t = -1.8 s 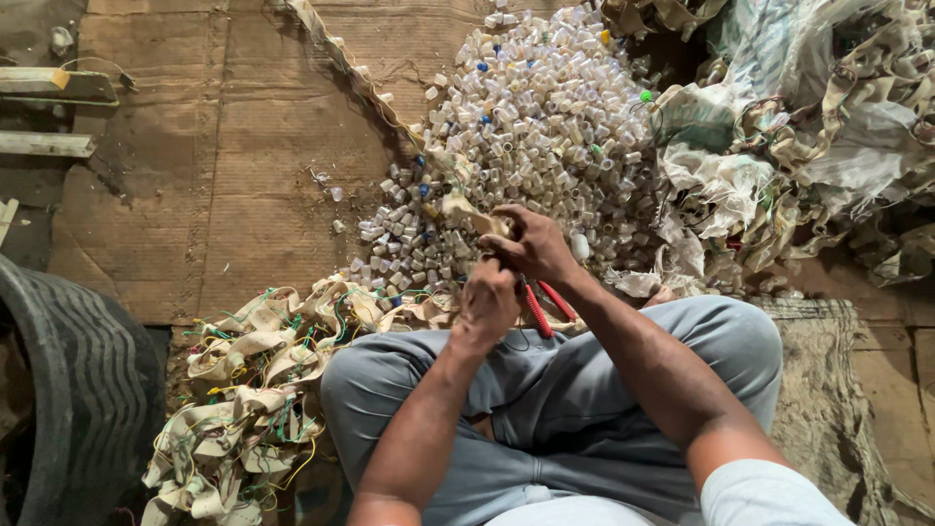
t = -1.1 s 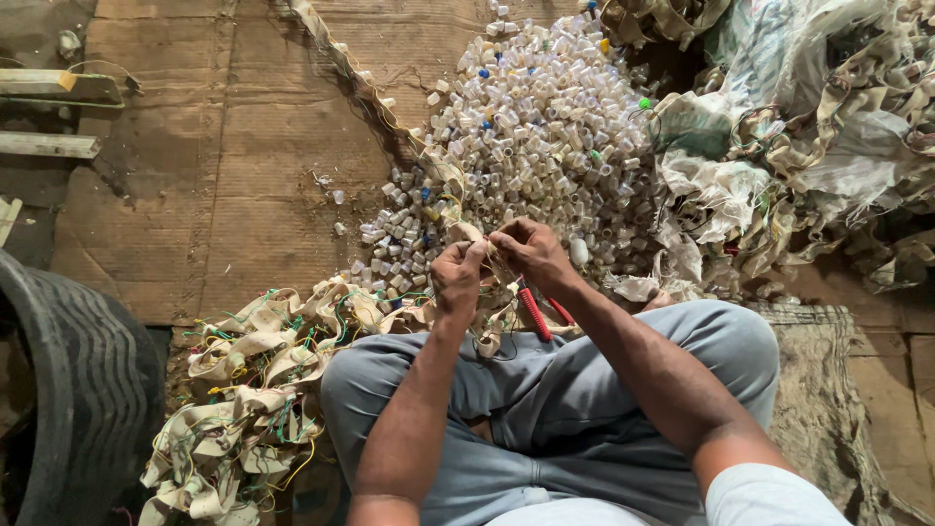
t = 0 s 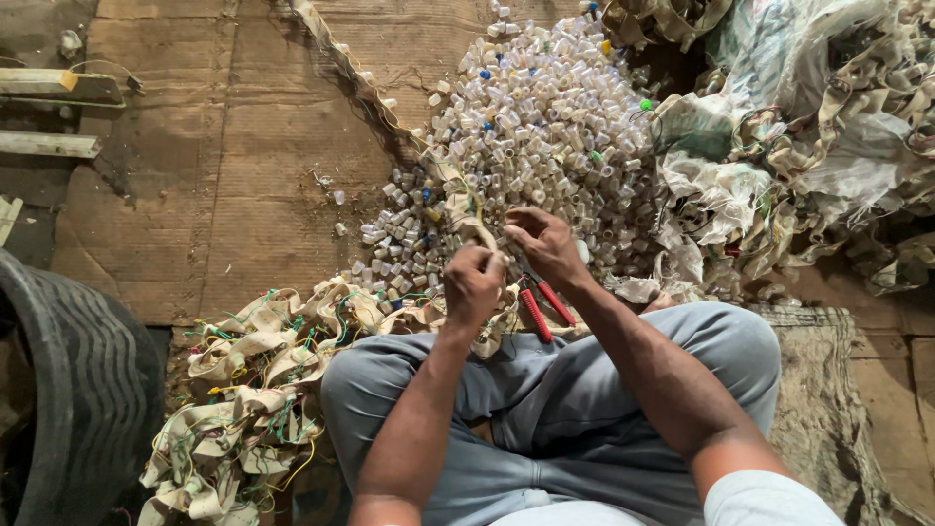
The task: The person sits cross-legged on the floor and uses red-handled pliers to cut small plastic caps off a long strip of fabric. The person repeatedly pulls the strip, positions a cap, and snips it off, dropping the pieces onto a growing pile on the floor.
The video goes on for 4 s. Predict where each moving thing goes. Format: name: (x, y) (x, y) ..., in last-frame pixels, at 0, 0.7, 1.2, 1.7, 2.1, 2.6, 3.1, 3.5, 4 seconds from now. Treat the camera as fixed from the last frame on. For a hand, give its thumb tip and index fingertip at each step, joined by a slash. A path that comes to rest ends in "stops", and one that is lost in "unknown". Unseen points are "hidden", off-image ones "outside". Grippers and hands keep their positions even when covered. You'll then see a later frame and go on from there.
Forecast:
small white plastic cap: hidden hidden (495, 243) (496, 240) (499, 236) (520, 220) hidden hidden hidden
left hand: (497, 252)/(495, 264) (486, 246)/(491, 239) (490, 249)/(481, 245) (493, 248)/(484, 247) (491, 246)/(481, 244) (490, 248)/(482, 245) (515, 272)/(513, 267) (487, 241)/(498, 240) (490, 242)/(490, 240)
right hand: (512, 227)/(509, 214) (500, 247)/(494, 245) (505, 235)/(506, 249) (504, 230)/(503, 243) (509, 240)/(499, 232) (523, 230)/(522, 211) (512, 224)/(503, 218) (498, 244)/(489, 244) (503, 237)/(499, 236)

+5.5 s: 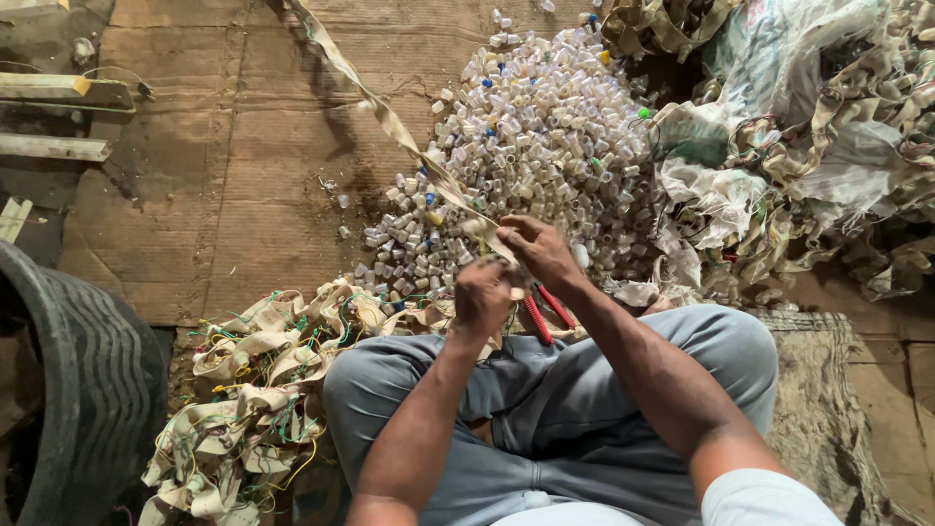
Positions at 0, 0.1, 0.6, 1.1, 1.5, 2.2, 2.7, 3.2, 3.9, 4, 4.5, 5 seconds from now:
long beige fabric strip with wires: (444, 181) (444, 184) (430, 194) (444, 198) (445, 211) (452, 229) (458, 216) (442, 190) (415, 151) (413, 150) (428, 165) (436, 173)
small white plastic cap: hidden hidden (497, 238) (497, 254) (493, 262) (566, 238) hidden hidden hidden hidden hidden hidden
small white plastic cap: hidden hidden hidden hidden hidden hidden hidden hidden (504, 211) (498, 210) (504, 204) (533, 203)
left hand: (510, 272)/(510, 271) (526, 284)/(522, 280) (481, 252)/(490, 246) (487, 256)/(490, 253) (478, 267)/(484, 271) (496, 276)/(496, 275) (514, 271)/(506, 271) (514, 263)/(512, 263) (485, 213)/(491, 212) (485, 212)/(492, 209) (487, 212)/(492, 209) (501, 222)/(500, 220)
right hand: (505, 236)/(503, 223) (505, 240)/(500, 230) (498, 241)/(490, 240) (502, 250)/(501, 250) (501, 261)/(509, 264) (564, 248)/(573, 224) (495, 248)/(496, 225) (505, 216)/(501, 218) (505, 220)/(506, 206) (506, 212)/(507, 213) (512, 205)/(505, 209) (533, 197)/(533, 179)

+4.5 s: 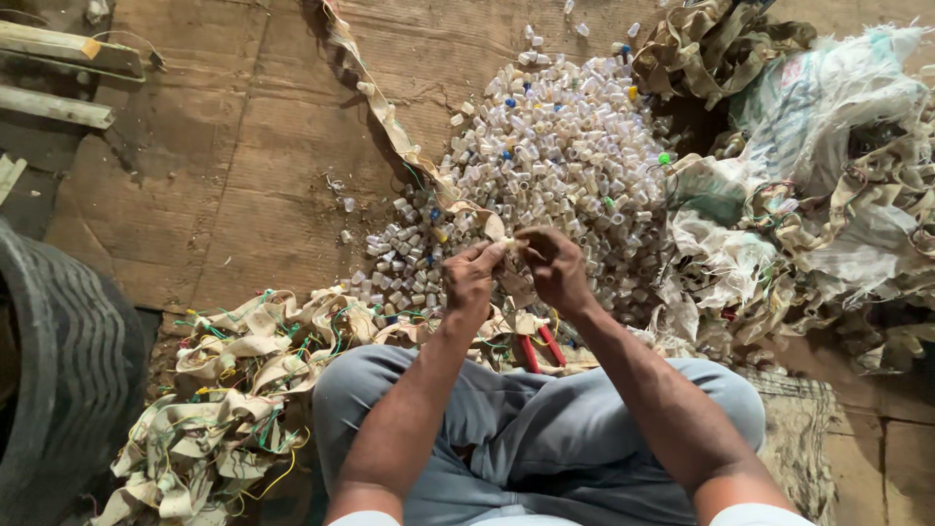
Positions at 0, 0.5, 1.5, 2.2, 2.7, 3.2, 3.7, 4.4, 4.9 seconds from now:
long beige fabric strip with wires: (444, 190) (451, 199) (460, 194) (453, 191) (463, 192) (458, 190) (454, 203) stops
small white plastic cap: (517, 243) (545, 244) hidden hidden hidden hidden hidden hidden hidden
small white plastic cap: hidden hidden hidden hidden hidden (518, 248) (510, 255) (510, 257) (563, 229)
left hand: (497, 246)/(502, 243) (511, 258)/(509, 256) (506, 254)/(507, 247) (499, 254)/(498, 244) (524, 290)/(523, 296) (510, 258)/(515, 267) (492, 252)/(495, 257) (495, 253)/(498, 260) (497, 256)/(498, 266)
right hand: (525, 244)/(517, 248) (547, 239)/(549, 220) (526, 261)/(518, 258) (537, 254)/(526, 250) (512, 257)/(521, 227) (533, 241)/(522, 245) (514, 268)/(513, 261) (517, 252)/(516, 249) (556, 235)/(554, 212)

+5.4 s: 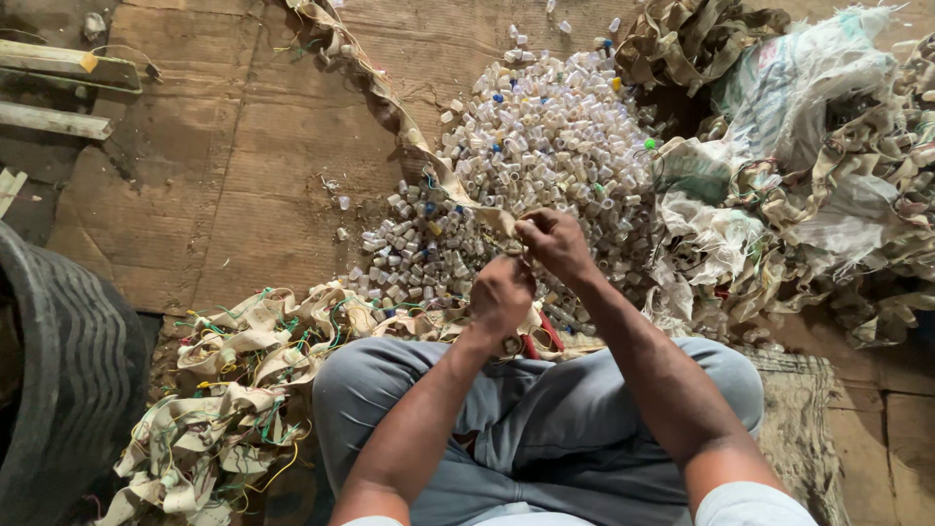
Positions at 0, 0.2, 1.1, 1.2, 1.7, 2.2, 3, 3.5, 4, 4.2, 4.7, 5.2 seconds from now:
left hand: (525, 275)/(521, 274) (509, 245)/(511, 251) (490, 242)/(496, 249) (492, 242)/(496, 248) (531, 284)/(522, 289) (501, 245)/(505, 248) (493, 236)/(504, 244) (491, 238)/(495, 252) (489, 236)/(494, 254) (487, 236)/(493, 248) (478, 239)/(484, 247) (454, 229)/(443, 228)
right hand: (521, 224)/(520, 227) (523, 229)/(514, 235) (511, 246)/(510, 241) (523, 233)/(520, 230) (505, 254)/(515, 231) (519, 231)/(510, 235) (514, 239)/(509, 241) (511, 238)/(513, 246) (511, 247)/(510, 232) (520, 239)/(515, 232) (572, 205)/(568, 190) (609, 188)/(609, 172)

